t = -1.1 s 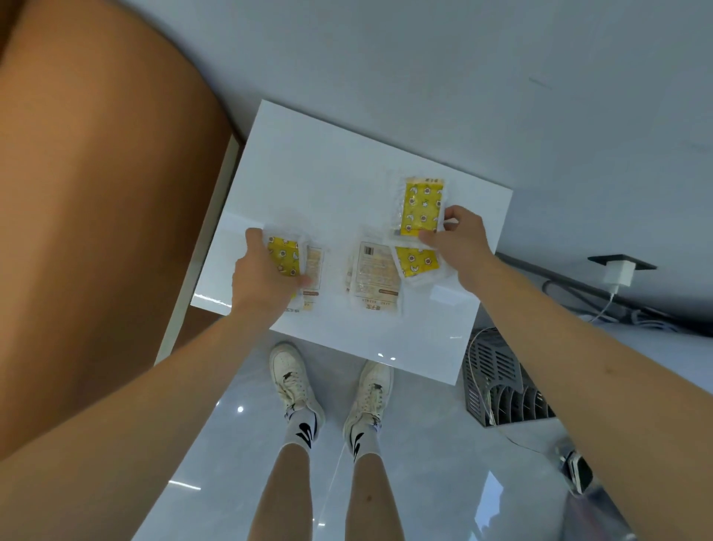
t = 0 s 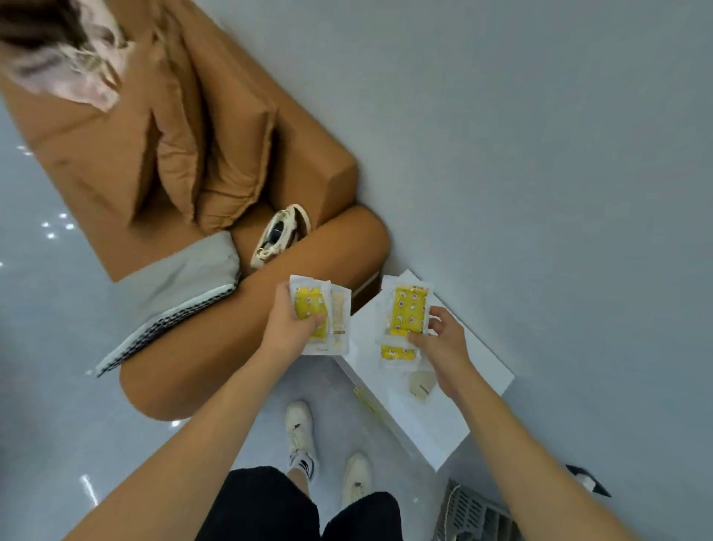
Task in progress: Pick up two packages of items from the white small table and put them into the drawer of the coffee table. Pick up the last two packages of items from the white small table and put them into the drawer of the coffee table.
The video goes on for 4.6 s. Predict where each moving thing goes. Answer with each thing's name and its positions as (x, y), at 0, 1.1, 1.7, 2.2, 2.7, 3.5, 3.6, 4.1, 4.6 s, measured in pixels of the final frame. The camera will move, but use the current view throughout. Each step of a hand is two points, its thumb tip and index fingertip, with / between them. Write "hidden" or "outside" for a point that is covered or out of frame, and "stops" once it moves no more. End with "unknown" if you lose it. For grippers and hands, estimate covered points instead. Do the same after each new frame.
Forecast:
bunch of yellow and beige packets: (319, 315) outside outside outside outside hidden hidden hidden hidden
bunch of yellow packets: (404, 320) outside outside outside outside hidden hidden hidden hidden
left hand: (319, 320)/(304, 293) outside outside outside outside outside outside outside outside/(80, 518)
right hand: (409, 343)/(416, 314) outside outside outside outside outside outside outside outside

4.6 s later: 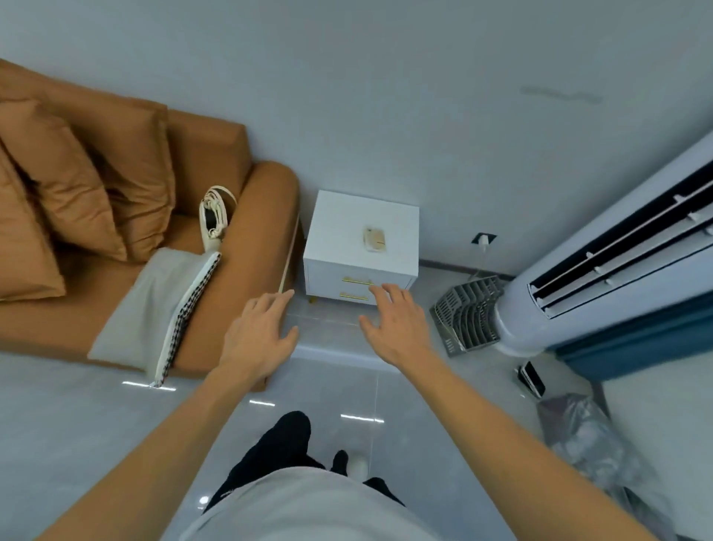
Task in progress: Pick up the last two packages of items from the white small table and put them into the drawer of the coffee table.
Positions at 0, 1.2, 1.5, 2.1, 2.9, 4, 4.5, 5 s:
single yellow packet with white border: hidden (370, 234) (374, 234) (372, 233) (322, 150) outside outside outside
single beige packet with white border: (375, 239) (375, 239) (391, 241) (394, 240) (356, 156) outside outside outside
left hand: (294, 326)/(289, 290) (365, 248)/(365, 233) (371, 244)/(365, 234) (377, 233)/(372, 236) (327, 150)/(322, 144) outside outside outside
right hand: (364, 315)/(373, 289) (378, 246)/(381, 232) (391, 243)/(391, 233) (389, 237)/(397, 236) (360, 148)/(354, 140) outside outside outside

